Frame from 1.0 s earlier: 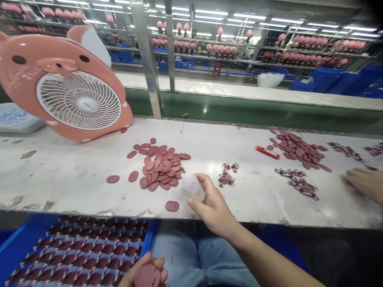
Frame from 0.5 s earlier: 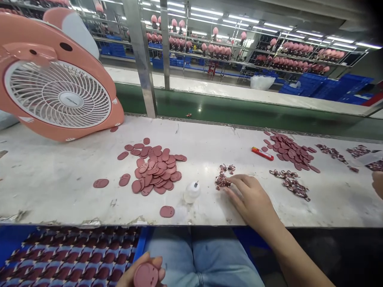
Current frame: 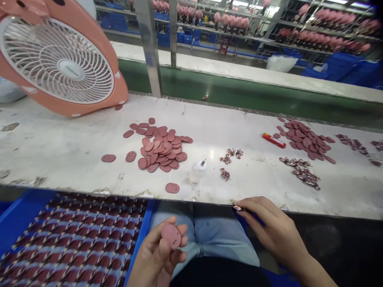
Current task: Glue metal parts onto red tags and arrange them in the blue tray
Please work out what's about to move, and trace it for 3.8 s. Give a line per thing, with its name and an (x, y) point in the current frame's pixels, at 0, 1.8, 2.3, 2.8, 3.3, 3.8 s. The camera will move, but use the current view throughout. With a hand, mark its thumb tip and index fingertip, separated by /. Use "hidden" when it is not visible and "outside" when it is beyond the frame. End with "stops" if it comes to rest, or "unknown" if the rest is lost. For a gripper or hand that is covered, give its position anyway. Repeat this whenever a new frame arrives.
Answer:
red oval tag: (171, 236) outside outside outside outside hidden
small metal part: (237, 208) outside outside outside outside (159, 280)
left hand: (172, 235)/(173, 220) outside/(176, 268) outside outside/(169, 272) outside/(170, 259) (144, 282)/(163, 252)
right hand: (245, 212)/(239, 208) outside outside unknown

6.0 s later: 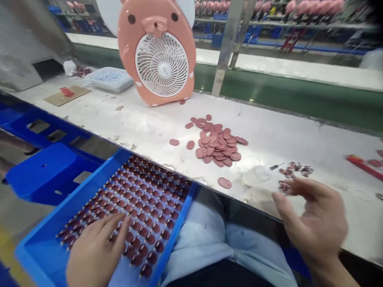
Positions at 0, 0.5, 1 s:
clear glue bottle with needle tip: (257, 175) (286, 201) (268, 229)
red oval tag: (224, 183) (231, 192) (241, 231)
left hand: (142, 215)/(140, 207) (224, 198)/(235, 192) (246, 244)/(243, 220)
right hand: (269, 194)/(288, 177) (260, 197)/(264, 195) (245, 230)/(251, 222)

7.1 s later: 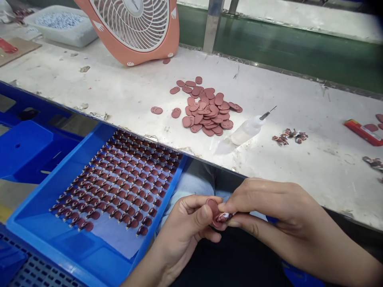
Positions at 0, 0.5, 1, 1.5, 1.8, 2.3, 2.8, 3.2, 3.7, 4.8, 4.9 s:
red oval tag: (213, 210) (213, 218) (210, 226) (207, 219) (208, 211) (204, 207) (197, 185) (166, 192) (91, 223) hidden hidden
small metal part: (224, 217) (226, 238) (227, 254) (219, 240) (218, 227) (210, 212) (192, 198) (154, 199) hidden hidden hidden
left hand: (213, 205)/(221, 204) (216, 223)/(219, 211) (217, 239)/(217, 220) (210, 227)/(214, 214) (209, 210)/(217, 204) (203, 199)/(217, 204) (195, 208)/(184, 200) (155, 199)/(156, 198) (92, 224)/(94, 226) (170, 113)/(169, 109) (175, 110)/(173, 109)
right hand: (232, 217)/(221, 219) (236, 237)/(219, 231) (235, 247)/(217, 242) (229, 236)/(212, 233) (231, 225)/(214, 221) (224, 218)/(208, 206) (204, 200)/(198, 195) (189, 217)/(183, 214) (216, 208)/(206, 206) (234, 138)/(242, 137) (235, 138)/(242, 136)

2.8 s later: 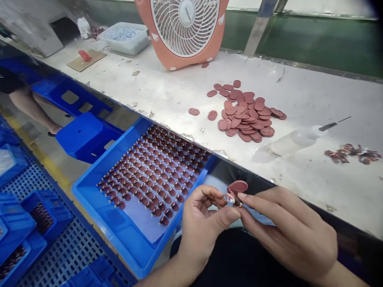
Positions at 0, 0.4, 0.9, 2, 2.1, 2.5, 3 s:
clear glue bottle with needle tip: (296, 141) (296, 141) (296, 141) (295, 138) (299, 138) (305, 174) (297, 191)
red oval tag: (238, 187) (200, 189) (126, 201) hidden hidden hidden hidden
red oval tag: (212, 116) (212, 116) (212, 116) (210, 115) (211, 114) (224, 145) (251, 208)
small metal part: (232, 199) (188, 193) hidden hidden hidden hidden hidden
left hand: (238, 209)/(221, 199) (191, 193)/(189, 192) (126, 202)/(127, 205) (209, 114)/(207, 110) (214, 111)/(210, 110) (248, 171)/(248, 161) (259, 224)/(259, 204)
right hand: (243, 204)/(240, 198) (227, 217)/(223, 213) (252, 215)/(245, 211) (278, 145)/(285, 145) (279, 146)/(285, 144) (266, 183)/(274, 171) (267, 196)/(261, 186)

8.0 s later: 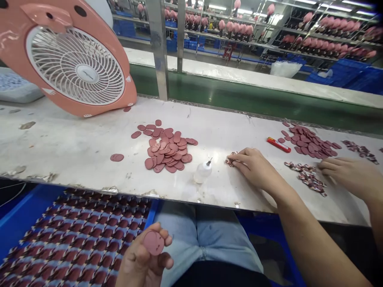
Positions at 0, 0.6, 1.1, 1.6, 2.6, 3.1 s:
red oval tag: (154, 243) (177, 262) (180, 264) (178, 261) (176, 274) (175, 263)
small metal part: (230, 161) (190, 252) (186, 262) (184, 269) (179, 277) (177, 282)
left hand: (145, 242)/(155, 225) (171, 254)/(188, 268) (175, 249)/(187, 275) (175, 253)/(185, 282) (178, 276)/(191, 266) (169, 260)/(187, 262)
right hand: (236, 160)/(229, 159) (195, 263)/(182, 259) (196, 260)/(183, 267) (195, 266)/(181, 275) unknown

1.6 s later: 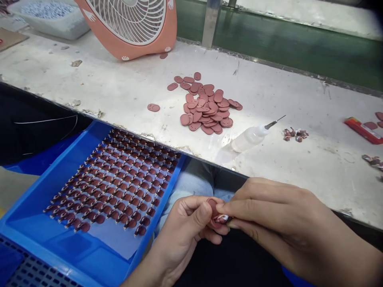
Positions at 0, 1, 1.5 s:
red oval tag: (214, 210) (217, 220) (210, 211)
small metal part: (223, 218) (220, 223) (218, 226)
left hand: (213, 202)/(218, 228) (224, 222)/(230, 218) (207, 206)/(220, 214)

